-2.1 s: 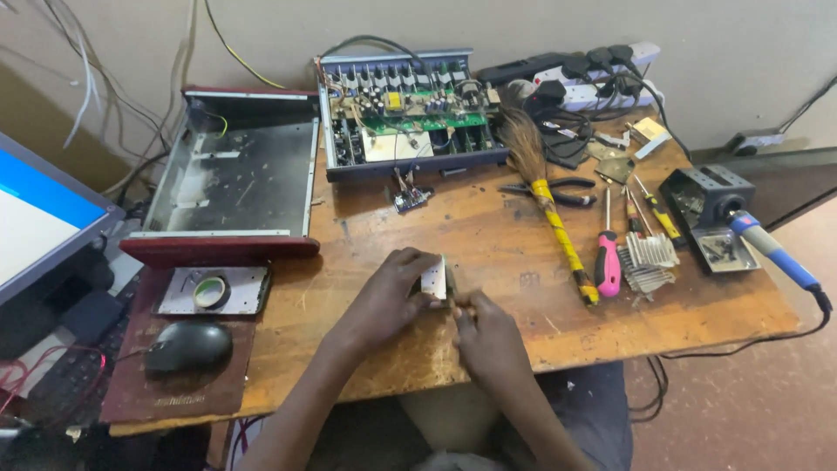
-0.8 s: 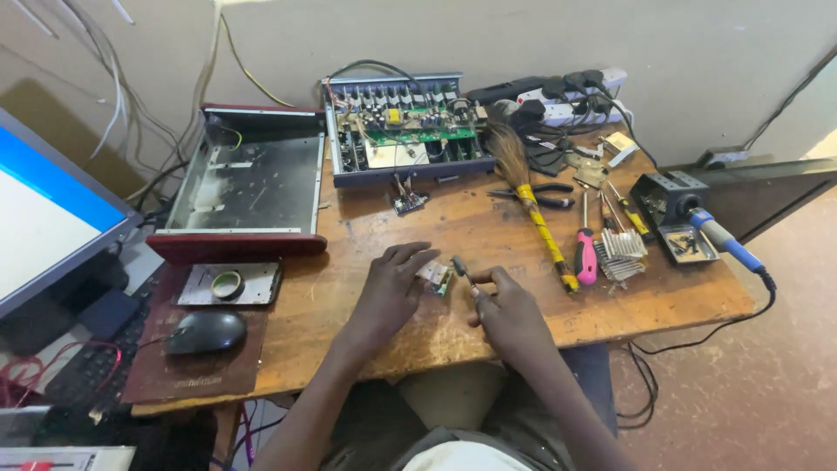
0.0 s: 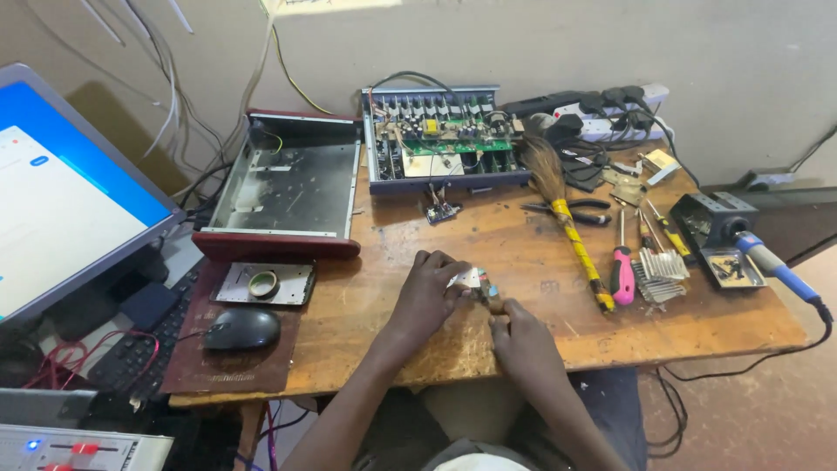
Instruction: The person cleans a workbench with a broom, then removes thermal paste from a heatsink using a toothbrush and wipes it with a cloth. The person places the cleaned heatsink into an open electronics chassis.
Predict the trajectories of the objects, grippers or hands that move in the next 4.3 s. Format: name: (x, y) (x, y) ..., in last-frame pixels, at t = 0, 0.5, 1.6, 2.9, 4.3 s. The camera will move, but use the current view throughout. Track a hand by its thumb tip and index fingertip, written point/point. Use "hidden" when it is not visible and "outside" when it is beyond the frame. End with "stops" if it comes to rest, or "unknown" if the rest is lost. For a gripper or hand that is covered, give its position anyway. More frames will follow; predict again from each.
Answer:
pink and black toothbrush: (493, 302) (496, 291) (511, 321) (488, 287) (537, 285)
red and blue wrapper scrap: (489, 289) (489, 280) (479, 264) (481, 260) (473, 247)
left hand: (466, 290)/(468, 269) (463, 284)/(465, 264) (476, 271)/(456, 257) (472, 297)/(475, 256) (468, 294)/(464, 243)
right hand: (496, 316)/(490, 313) (492, 294)/(487, 289) (515, 325)/(505, 323) (490, 291)/(485, 287) (536, 293)/(539, 278)

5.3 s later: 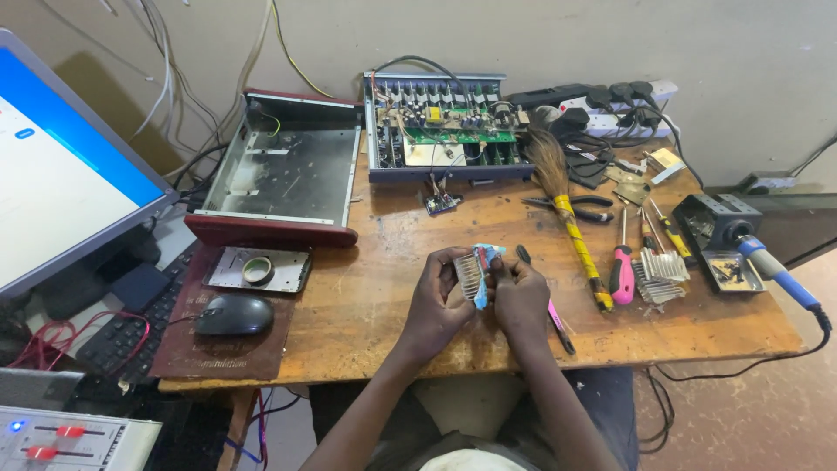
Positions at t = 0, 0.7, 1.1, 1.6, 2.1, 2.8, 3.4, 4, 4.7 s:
finned aluminium heatsink: (469, 275) (458, 272) (450, 268) (448, 263) (443, 264) (443, 257) (456, 266) (456, 278) (462, 265)
red and blue wrapper scrap: (487, 258) (464, 250) stops
light blue thermal pad: (481, 296) (467, 295) (466, 286) (467, 279) (467, 271) hidden hidden (464, 270) (485, 256)
left hand: (472, 304)/(468, 253) (466, 296)/(461, 246) (460, 297)/(445, 248) (471, 283)/(434, 254) (467, 277)/(439, 258) (460, 253)/(457, 262) (474, 266)/(462, 267) (460, 271)/(461, 260) (472, 273)/(456, 260)
right hand: (499, 260)/(487, 272) (468, 260)/(471, 265) (472, 254)/(473, 259) (470, 273)/(468, 267) (477, 259)/(465, 265) (457, 254)/(449, 269) (477, 249)/(465, 266) (484, 258)/(476, 253) (475, 253)/(470, 257)

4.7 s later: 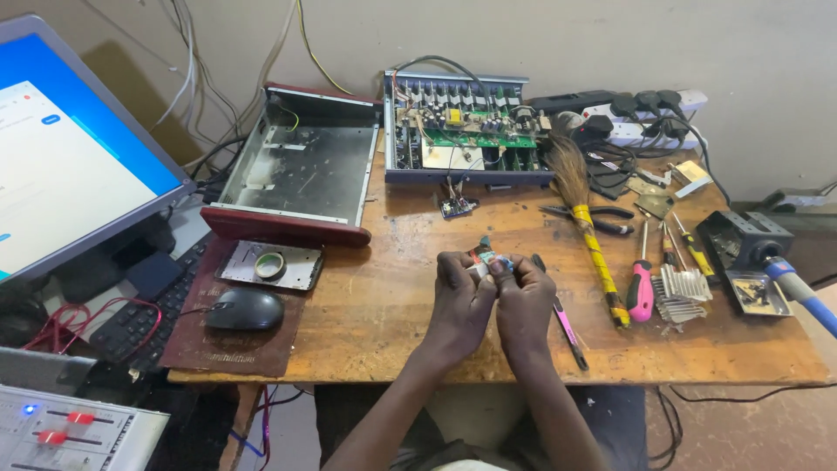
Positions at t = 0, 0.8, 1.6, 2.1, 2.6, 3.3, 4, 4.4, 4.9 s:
finned aluminium heatsink: (477, 271) (459, 281) (427, 271) (447, 268) (441, 262) (458, 254) (437, 248) (443, 212) (446, 205)
pink and black toothbrush: (564, 319) hidden (561, 283) (466, 305) (463, 301) (479, 292) (509, 293) stops
hand broom with yellow handle: (582, 217) (582, 217) (582, 217) (582, 217) (582, 217) (582, 217) (587, 216) (633, 197) (649, 257)
light blue thermal pad: (504, 264) (521, 265) (493, 286) stops
left hand: (488, 279)/(472, 265) (441, 254)/(463, 268) (407, 256)/(425, 245) (428, 262)/(450, 248) (427, 256)/(445, 240) (452, 268)/(440, 234) (417, 252)/(428, 228) (409, 204)/(445, 207) (414, 198)/(435, 204)
right hand: (491, 259)/(487, 263) (511, 274)/(515, 261) (556, 295)/(571, 296) (469, 315)/(472, 311) (472, 310)/(470, 308) (482, 309)/(487, 320) (576, 254)/(598, 245) (625, 235)/(641, 212) (640, 348)/(655, 267)

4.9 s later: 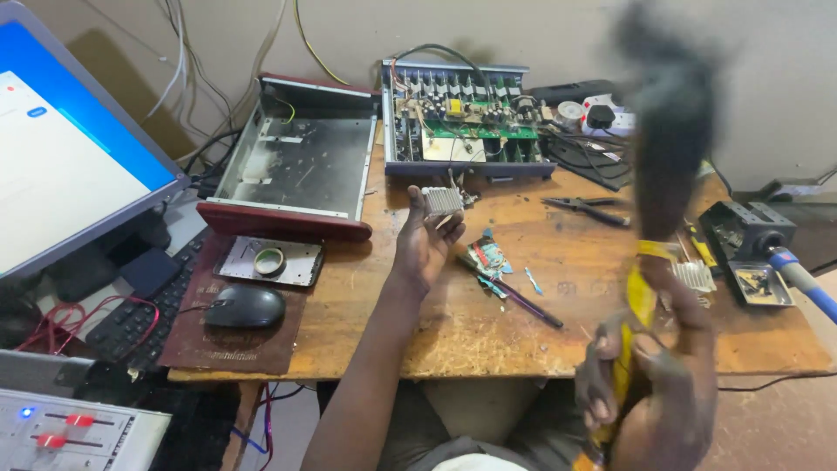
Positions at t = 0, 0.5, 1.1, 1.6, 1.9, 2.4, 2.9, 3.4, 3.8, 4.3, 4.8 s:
finned aluminium heatsink: (443, 200) (447, 200) (456, 198) (438, 205) (445, 207) (425, 204) (420, 205) (322, 158) (318, 157) (307, 161) (307, 161)
hand broom with yellow handle: (651, 255) (744, 287) (526, 291) (518, 290) (567, 279) (500, 302) (525, 293) (583, 279) (571, 278) (543, 217) (568, 265)
left hand: (411, 193)/(432, 200) (417, 196)/(431, 197) (432, 196)/(455, 196) (428, 197)/(453, 194) (425, 203)/(439, 204) (411, 197)/(442, 201) (400, 201)/(412, 200) (330, 174)/(316, 129) (324, 171)/(319, 115) (627, 257)/(640, 224) (689, 290)/(683, 255)
right hand: (641, 346)/(655, 264) (667, 359)/(742, 302) (537, 359)/(534, 306) (547, 352)/(533, 320) (559, 340)/(572, 295) (521, 356)/(511, 321) (552, 356)/(530, 320) (602, 342)/(589, 306) (587, 339)/(579, 303) (562, 322)/(580, 281) (570, 327)/(577, 297)

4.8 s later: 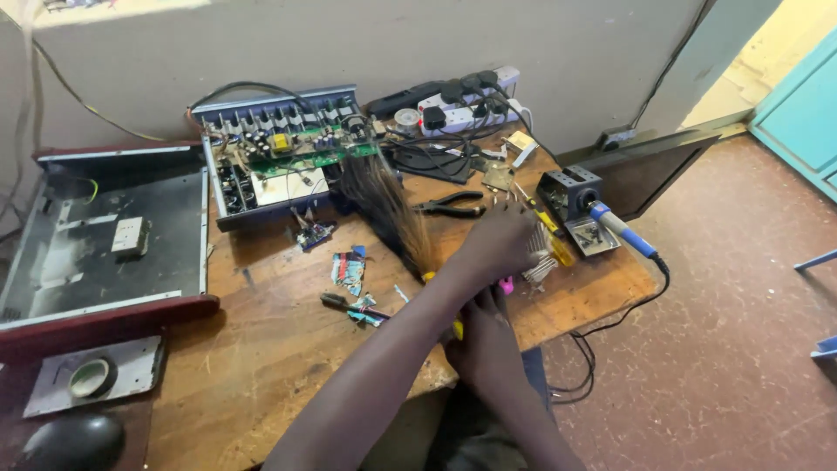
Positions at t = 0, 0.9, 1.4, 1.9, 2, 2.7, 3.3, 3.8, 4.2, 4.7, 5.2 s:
finned aluminium heatsink: (535, 239) (309, 318) (293, 321) (314, 332) (311, 329) (284, 321) (284, 305) (285, 298) (284, 308) (295, 307) (257, 303)
pink and black toothbrush: (366, 314) (366, 314) hidden hidden hidden (334, 328) (328, 313) (314, 330) (292, 322) (298, 314) (289, 360)
left hand: (542, 262)/(531, 231) (298, 293)/(313, 302) (321, 322)/(307, 326) (336, 337)/(306, 321) (338, 338)/(308, 319) (268, 329)/(293, 288) (283, 316)/(289, 286) (260, 309)/(278, 278) (250, 304)/(288, 274) (259, 298)/(296, 274) (220, 301)/(259, 270)
right hand: (450, 331)/(450, 300) (311, 300)/(314, 303) (323, 314)/(314, 302) (321, 317)/(319, 323) (324, 308)/(321, 317) (334, 318)/(336, 297) (353, 314)/(347, 302) (339, 332)/(329, 326) (319, 326)/(310, 319) (327, 318)/(318, 308) (315, 368)/(306, 364)

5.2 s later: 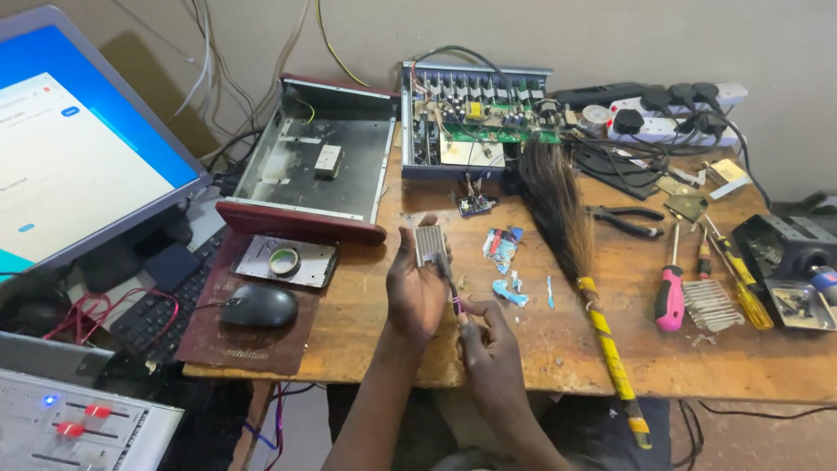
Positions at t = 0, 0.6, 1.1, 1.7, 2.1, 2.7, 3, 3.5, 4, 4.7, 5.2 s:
finned aluminium heatsink: (429, 245) (446, 250) (442, 248) (453, 262) (452, 261) (460, 256) (458, 244) (457, 241) (455, 225) (458, 244) (454, 239)
pink and black toothbrush: (456, 302) (451, 283) (449, 297) (471, 304) (484, 310) (485, 311) (504, 296) (497, 293) (490, 298) (484, 289) (482, 301)
left hand: (402, 232)/(434, 217) (419, 234)/(454, 227) (418, 233)/(449, 226) (447, 249)/(459, 234) (473, 281)/(456, 236) (482, 276)/(464, 224) (482, 267)/(458, 218) (480, 263)/(460, 222) (446, 241)/(447, 221) (451, 239)/(456, 226) (454, 231)/(448, 211)
right hand: (462, 319)/(454, 313) (456, 297)/(449, 291) (451, 313)/(442, 307) (473, 320)/(465, 305) (490, 324)/(479, 311) (493, 329)/(482, 314) (508, 309)/(502, 298) (503, 308)/(494, 296) (497, 312)/(485, 305) (490, 303)/(483, 292) (485, 318)/(477, 307)

